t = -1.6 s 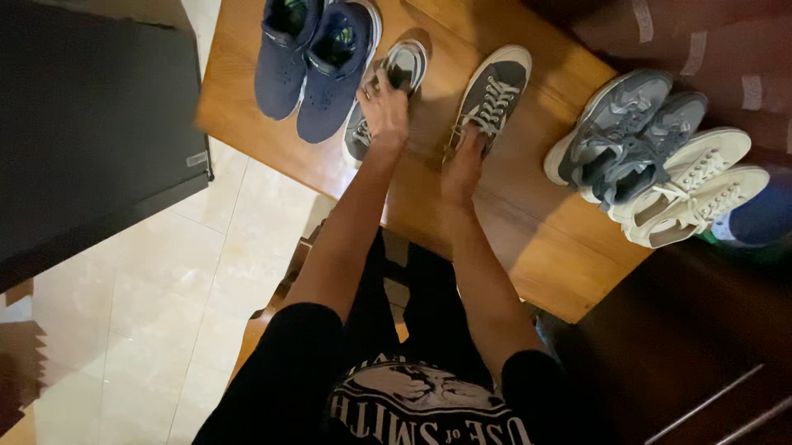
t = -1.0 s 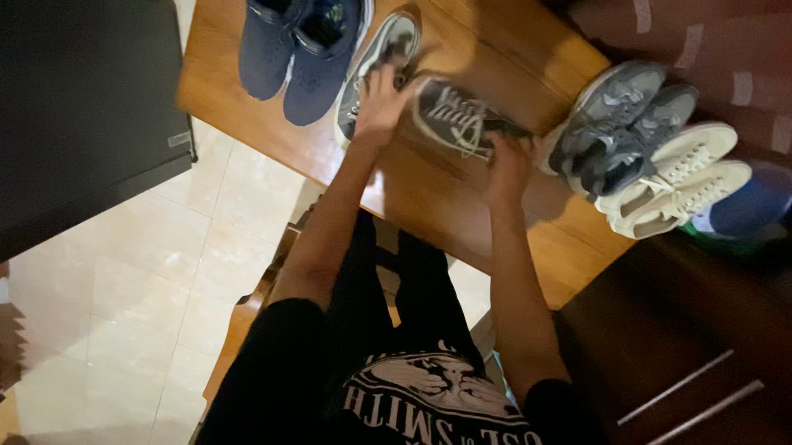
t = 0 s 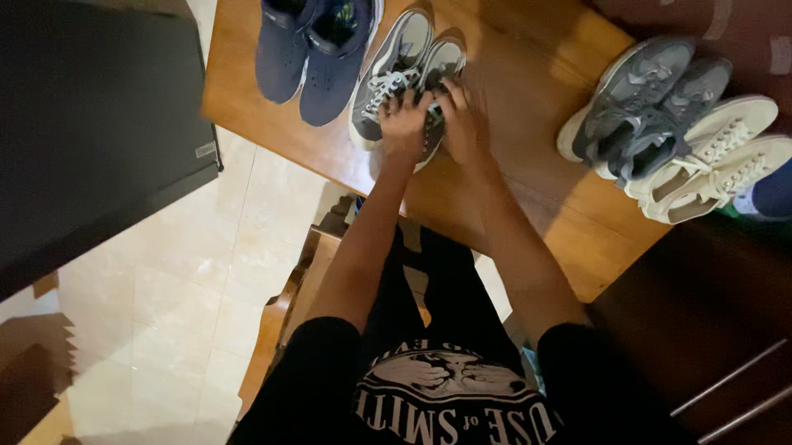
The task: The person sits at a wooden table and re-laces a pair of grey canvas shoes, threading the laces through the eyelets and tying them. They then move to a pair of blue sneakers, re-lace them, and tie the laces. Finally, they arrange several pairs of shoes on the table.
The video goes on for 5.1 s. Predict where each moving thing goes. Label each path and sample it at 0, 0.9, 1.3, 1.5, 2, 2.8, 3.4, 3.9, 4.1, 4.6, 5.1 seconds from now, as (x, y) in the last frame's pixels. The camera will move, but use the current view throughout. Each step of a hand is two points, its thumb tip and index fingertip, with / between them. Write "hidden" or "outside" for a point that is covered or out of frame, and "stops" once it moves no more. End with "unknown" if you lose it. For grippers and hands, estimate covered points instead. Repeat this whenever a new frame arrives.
grey canvas shoe with white laces: (433, 99) (453, 251) stops
cream canvas shoe: (703, 146) (703, 146) (737, 259) (710, 254) (554, 252) (498, 232) (479, 233) (492, 253) (492, 253) (512, 232) (521, 216)
cream canvas shoe: (721, 180) (721, 180) (721, 180) (721, 180) (721, 180) (721, 180) (657, 218) (551, 180) (497, 200) (470, 204) (469, 166)
left hand: (417, 111)/(426, 92) (590, 309)/(589, 286) (568, 330)/(551, 299) (570, 321)/(551, 287) (517, 258)/(553, 230) (494, 246)/(490, 220) (484, 233)/(472, 214) (498, 223)/(515, 197) (484, 220)/(523, 193) (476, 209)/(478, 157) (470, 163)/(470, 119)
right hand: (447, 111)/(438, 92) (679, 261)/(668, 236) (679, 261)/(671, 247) (650, 271)/(646, 270) (575, 275)/(561, 261) (595, 234)/(632, 226) (621, 241)/(641, 237) (539, 238)/(544, 233) (527, 229)/(530, 210) (519, 201)/(534, 168) (480, 213)/(536, 195)

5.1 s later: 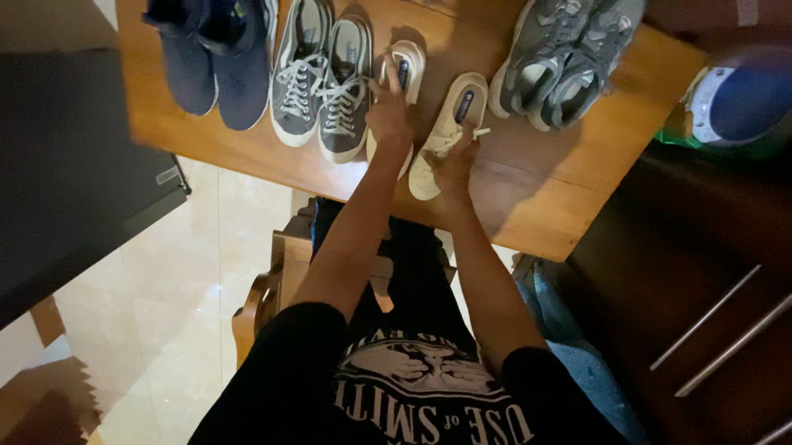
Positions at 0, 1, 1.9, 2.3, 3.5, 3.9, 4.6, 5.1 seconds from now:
cream canvas shoe: (448, 136) (429, 133) (388, 186) stops
cream canvas shoe: (395, 105) (347, 186) stops
grey running sneaker: (538, 49) (538, 49) (505, 133) (541, 180) (556, 167) (508, 197) (494, 187) (478, 195)
grey running sneaker: (587, 64) (587, 64) (587, 64) (587, 64) (485, 146) (471, 193) (458, 198) (433, 197)
left hand: (402, 106)/(383, 57) (436, 154)/(420, 123) (444, 183)/(438, 157) (447, 184)/(447, 157) (412, 154)/(415, 146) (414, 162)/(419, 153) (421, 183)/(441, 170) (432, 180)/(449, 160)
right hand: (422, 152)/(470, 116) (439, 137)/(466, 97) (460, 171)/(478, 147) (506, 181)/(516, 158) (538, 181)/(548, 157) (496, 217)/(488, 192) (477, 203)/(470, 184) (451, 218)/(472, 184)

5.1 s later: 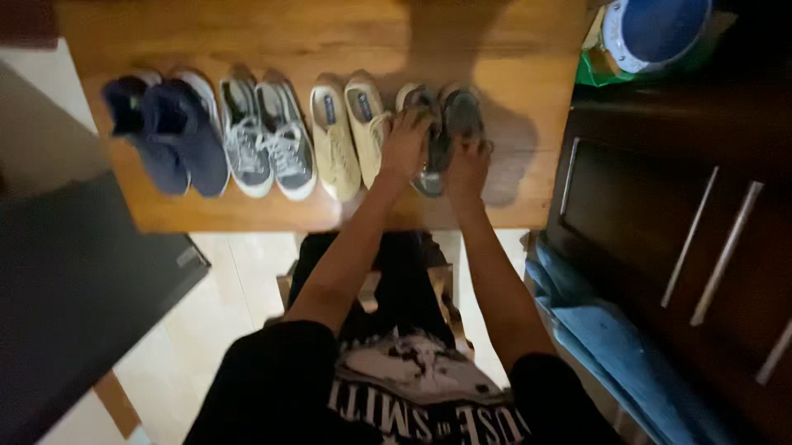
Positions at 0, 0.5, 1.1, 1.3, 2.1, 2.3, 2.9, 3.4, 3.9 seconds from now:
grey running sneaker: (464, 133) outside stops
grey running sneaker: (423, 138) outside stops
left hand: (423, 132)/(434, 111) (328, 171)/(313, 135) (292, 115)/(292, 90) (273, 83)/(275, 43) (294, 43)/outside (302, 47)/outside (310, 44)/(333, 17) unknown
right hand: (446, 167)/(459, 131) (339, 162)/(345, 126) (335, 115)/(358, 73) (333, 97)/(364, 61) (328, 46)/(365, 11) (332, 40)/(369, 5) (319, 36)/(362, 6) (320, 34)/outside (337, 1)/outside

